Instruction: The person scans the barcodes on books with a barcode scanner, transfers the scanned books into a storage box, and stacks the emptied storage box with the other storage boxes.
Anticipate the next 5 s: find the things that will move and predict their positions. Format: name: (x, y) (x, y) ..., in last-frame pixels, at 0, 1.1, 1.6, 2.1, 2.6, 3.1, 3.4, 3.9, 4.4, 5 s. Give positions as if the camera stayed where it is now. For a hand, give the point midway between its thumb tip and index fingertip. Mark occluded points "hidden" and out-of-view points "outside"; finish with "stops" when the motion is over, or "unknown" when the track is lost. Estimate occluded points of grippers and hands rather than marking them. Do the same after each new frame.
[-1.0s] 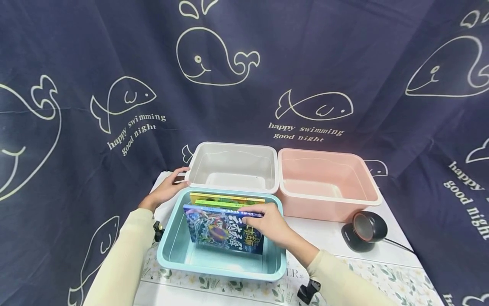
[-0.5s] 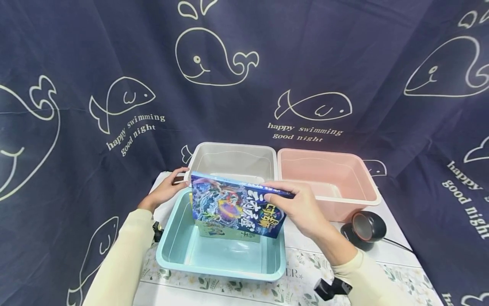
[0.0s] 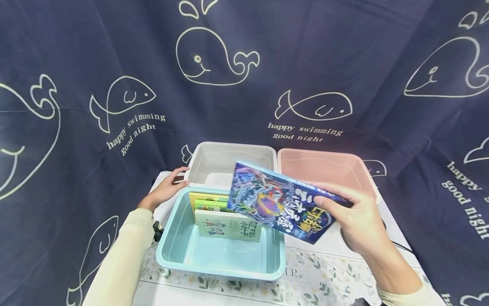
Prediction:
dark blue illustrated book: (283, 202) (367, 252) (354, 266) (356, 252) (358, 237) (336, 204) (314, 187) (284, 161) (256, 147) (247, 156)
right hand: (318, 193) (411, 252) (389, 268) unknown

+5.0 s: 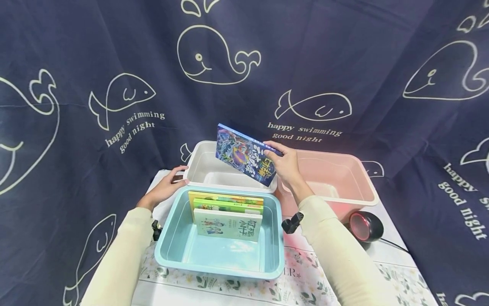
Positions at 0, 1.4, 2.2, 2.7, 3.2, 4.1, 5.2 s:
dark blue illustrated book: (248, 156) (232, 181) stops
right hand: (269, 147) (252, 179) (251, 184) (252, 183) (258, 179) (255, 208) (241, 216)

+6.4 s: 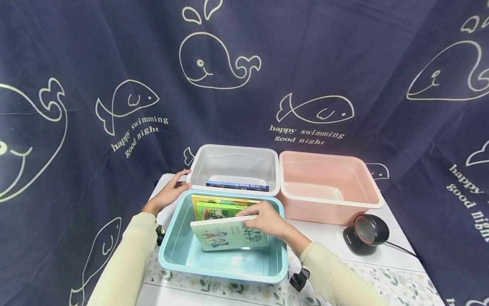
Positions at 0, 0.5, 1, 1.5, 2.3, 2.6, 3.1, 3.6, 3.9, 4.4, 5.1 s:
pale mint-white book: (230, 234) (232, 219) (252, 201) (300, 207) (351, 245) (352, 261) (352, 262) (354, 237) (343, 216) (318, 187) (279, 159)
right hand: (244, 221) (250, 206) (274, 189) (325, 195) (378, 241) (378, 255) (378, 257) (381, 234) (375, 213) (343, 180) (303, 150)

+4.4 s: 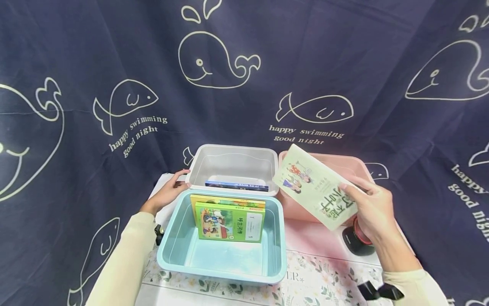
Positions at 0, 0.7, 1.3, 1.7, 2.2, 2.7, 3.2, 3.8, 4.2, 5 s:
pale mint-white book: (318, 187) (278, 159) (260, 145) (257, 146) (252, 155) (243, 174) (237, 178) stops
right hand: (342, 180) (303, 150) (283, 137) (280, 139) (272, 148) (260, 166) (254, 175) (255, 181) (254, 184) (264, 182)

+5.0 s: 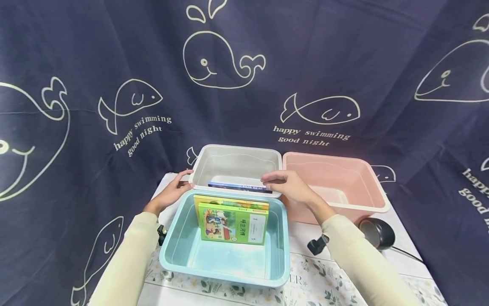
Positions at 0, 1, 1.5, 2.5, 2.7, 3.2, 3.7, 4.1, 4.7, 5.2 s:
bright green book: (233, 224) (233, 224) (231, 230) (232, 230) (231, 226) (240, 206) (275, 201) (312, 214) (368, 250) (359, 268)
right hand: (268, 183) (256, 210) (247, 216) (245, 220) (246, 216) (261, 197) (300, 194) (343, 211) (404, 253) (390, 274)

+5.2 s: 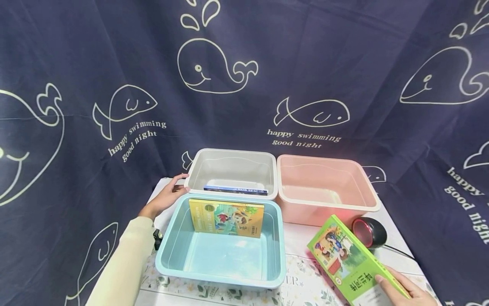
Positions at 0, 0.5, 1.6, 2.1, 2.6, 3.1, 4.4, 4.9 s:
bright green book: (353, 266) (353, 266) (341, 208) (307, 170) (277, 154) (256, 149) (240, 175) (238, 179)
right hand: (382, 270) (378, 267) (375, 207) (332, 167) (301, 148) (277, 144) (258, 172) (255, 177)

